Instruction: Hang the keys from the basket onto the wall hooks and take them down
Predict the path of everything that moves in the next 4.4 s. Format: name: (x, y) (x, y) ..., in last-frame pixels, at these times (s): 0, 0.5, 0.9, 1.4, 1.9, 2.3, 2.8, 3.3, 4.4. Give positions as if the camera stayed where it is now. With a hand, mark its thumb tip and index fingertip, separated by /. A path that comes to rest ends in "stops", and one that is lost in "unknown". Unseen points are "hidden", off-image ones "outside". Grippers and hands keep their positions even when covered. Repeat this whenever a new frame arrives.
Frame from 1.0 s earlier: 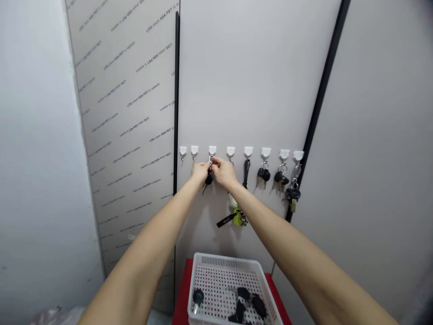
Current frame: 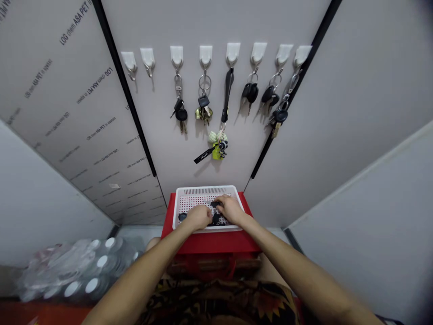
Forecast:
black and silver key bunch: (215, 211) (216, 214) (204, 205) (202, 199) (173, 161) (148, 96) (154, 95) stops
small bunch of black keys: (209, 214) (209, 214) (209, 214) (209, 214) (209, 214) (209, 214) (209, 214) (209, 212) (193, 193)
left hand: (210, 220)/(211, 221) (215, 225)/(216, 211) (202, 203)/(205, 196) (198, 193)/(198, 191) (171, 150)/(172, 148) (137, 79)/(138, 78) (144, 109)/(147, 96) (202, 213)/(209, 206) (189, 188)/(191, 188)
right hand: (219, 206)/(214, 202) (220, 214)/(217, 212) (218, 197)/(214, 199) (207, 197)/(207, 203) (176, 154)/(176, 158) (143, 74)/(144, 84) (155, 89)/(152, 87) (211, 214)/(211, 212) (194, 183)/(195, 187)

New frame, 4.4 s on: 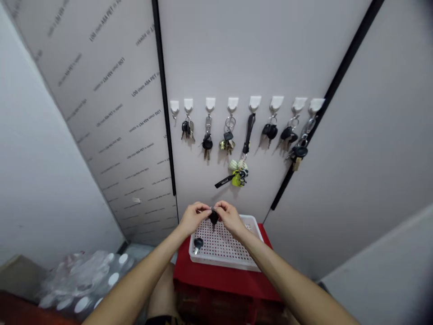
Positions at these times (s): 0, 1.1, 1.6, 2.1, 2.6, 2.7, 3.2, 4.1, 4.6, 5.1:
black keys on a metal clip: (208, 141) (208, 141) (208, 141) (208, 141) (208, 141) (208, 141) (208, 141) (208, 141) (208, 141) (212, 94)
black and silver key bunch: (187, 128) (187, 128) (187, 128) (187, 128) (187, 128) (187, 128) (183, 109) (179, 149) (224, 230) (224, 230)
small bunch of black keys: (214, 218) (171, 130) (175, 130) (175, 130) (175, 130) (175, 130) (167, 117) (156, 123) (211, 239) (211, 239)
key bunch with gold charm: (227, 140) (227, 140) (227, 140) (227, 140) (227, 140) (227, 140) (227, 140) (227, 140) (227, 140) (234, 107)
left hand: (210, 212)/(211, 212) (169, 121)/(170, 122) (203, 194)/(202, 179) (254, 148)/(238, 109) (191, 142)/(177, 130) (180, 138)/(167, 128) (161, 111)/(165, 121) (170, 127)/(173, 132) (207, 158)/(200, 150) (214, 97)/(216, 102)
right hand: (215, 207)/(215, 211) (174, 137)/(172, 134) (221, 211)/(211, 203) (263, 146)/(278, 107) (214, 150)/(212, 137) (202, 140)/(202, 130) (187, 103)/(187, 108) (179, 136)/(177, 141) (227, 151)/(227, 144) (238, 97)/(234, 105)

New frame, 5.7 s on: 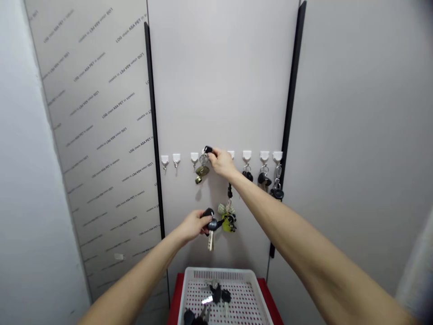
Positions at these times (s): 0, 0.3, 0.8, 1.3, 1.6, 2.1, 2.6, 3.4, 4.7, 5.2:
black keys on a metal clip: (211, 225) (203, 286) hidden hidden hidden hidden hidden hidden hidden hidden
key bunch with gold charm: (202, 167) (205, 248) (248, 304) stops
black strap keychain with green charms: (227, 218) (227, 218) (230, 218) (226, 233) (226, 318) (214, 301) (208, 318) outside stops
black-headed keys on a ring: (248, 175) (248, 175) (248, 176) (245, 201) (239, 287) hidden hidden hidden hidden hidden
black and brass keys on a carabiner: (277, 192) (277, 192) (277, 192) (277, 192) (277, 192) (278, 187) (279, 181) hidden (243, 292) (247, 275)
left hand: (213, 219)/(212, 223) (207, 283)/(207, 286) (237, 195)/(234, 193) (239, 194)/(241, 203) (231, 268)/(231, 275) (215, 293)/(215, 274) (207, 294)/(208, 277) (212, 259)/(211, 259) (220, 296)/(222, 290) (233, 270)/(236, 276)
right hand: (209, 156)/(208, 161) (217, 238)/(217, 247) (249, 179)/(253, 171) (241, 207)/(234, 201) (249, 258)/(243, 246) (270, 182)/(270, 182) (261, 166)/(267, 170) (241, 258)/(245, 273) (244, 281)/(245, 289) (246, 260)/(245, 265)

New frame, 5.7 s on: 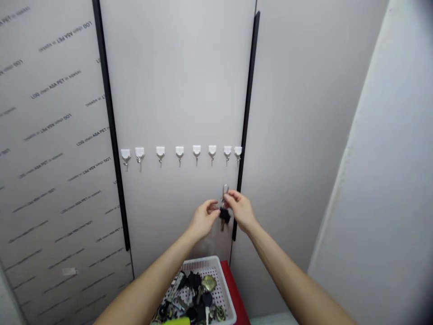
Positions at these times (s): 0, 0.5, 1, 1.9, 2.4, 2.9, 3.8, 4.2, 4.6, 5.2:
bunch of long black-headed keys: hidden hidden hidden (198, 258) (202, 247) (210, 238) (225, 173) stops
black and brass keys on a carabiner: (225, 213) (237, 183) stops
left hand: (219, 212)/(219, 203) (237, 197)/(236, 185) (192, 262)/(197, 257) (194, 260)/(194, 252) (195, 244)/(195, 240) (198, 237)/(199, 233) (218, 190)/(217, 180) (195, 271)/(200, 266) (188, 300)/(194, 291) (187, 302)/(192, 291)
right hand: (224, 197)/(224, 198) (238, 167)/(239, 169) (215, 249)/(210, 247) (202, 254)/(203, 256) (209, 242)/(207, 245) (213, 230)/(213, 232) (232, 165)/(228, 161) (212, 274)/(205, 270) (207, 294)/(200, 293) (215, 301)/(208, 301)

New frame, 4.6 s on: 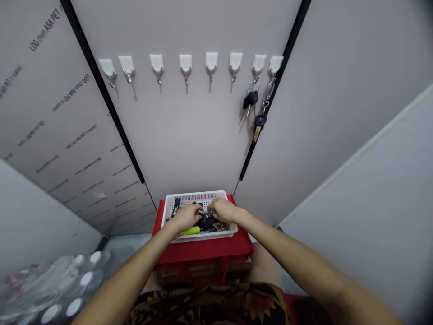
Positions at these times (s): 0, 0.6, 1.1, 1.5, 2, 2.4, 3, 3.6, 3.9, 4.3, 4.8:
black and silver key bunch: hidden hidden hidden hidden hidden hidden hidden hidden hidden (210, 200) (207, 182)
key bunch with gold charm: (219, 208) (220, 205) (222, 202) (218, 192) (208, 189) (211, 176) (228, 100) (226, 112) stops
left hand: (200, 217)/(204, 212) (199, 218)/(203, 212) (214, 213)/(218, 202) (213, 194)/(216, 189) (210, 180)/(212, 180) (216, 157)/(215, 158) (225, 105)/(233, 90) (189, 212)/(197, 204) (187, 214)/(195, 205) (199, 201)/(204, 193) (211, 178)/(211, 167)
right hand: (215, 214)/(209, 213) (223, 219)/(216, 218) (218, 193)/(217, 186) (218, 183)/(219, 177) (218, 179)/(215, 176) (220, 157)/(220, 160) (239, 78)/(236, 79) (206, 218)/(207, 219) (210, 211)/(206, 213) (211, 194)/(207, 192) (208, 174)/(206, 171)

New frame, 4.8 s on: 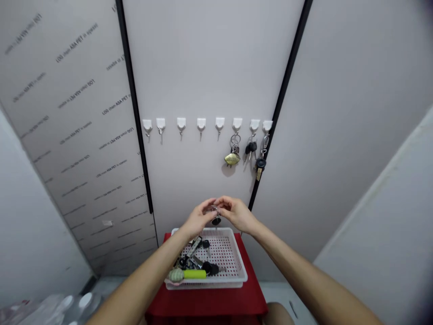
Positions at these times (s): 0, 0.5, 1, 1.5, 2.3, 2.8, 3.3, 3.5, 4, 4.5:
black and silver key bunch: (216, 218) (218, 211) (214, 221) (212, 233) (211, 224) (210, 236) (220, 212) (217, 202) (217, 168) (219, 144)
left hand: (219, 214)/(219, 203) (213, 208)/(213, 207) (215, 211)/(215, 214) (213, 221)/(213, 219) (211, 213)/(213, 219) (213, 224)/(212, 230) (209, 205)/(207, 202) (220, 200)/(220, 195) (205, 169)/(206, 164) (218, 155)/(220, 143)
right hand: (217, 210)/(215, 207) (217, 200)/(217, 196) (216, 205)/(215, 200) (217, 225)/(214, 220) (215, 216)/(214, 219) (215, 228)/(217, 227) (219, 203)/(220, 207) (216, 191)/(216, 193) (219, 155)/(218, 157) (223, 133)/(218, 131)

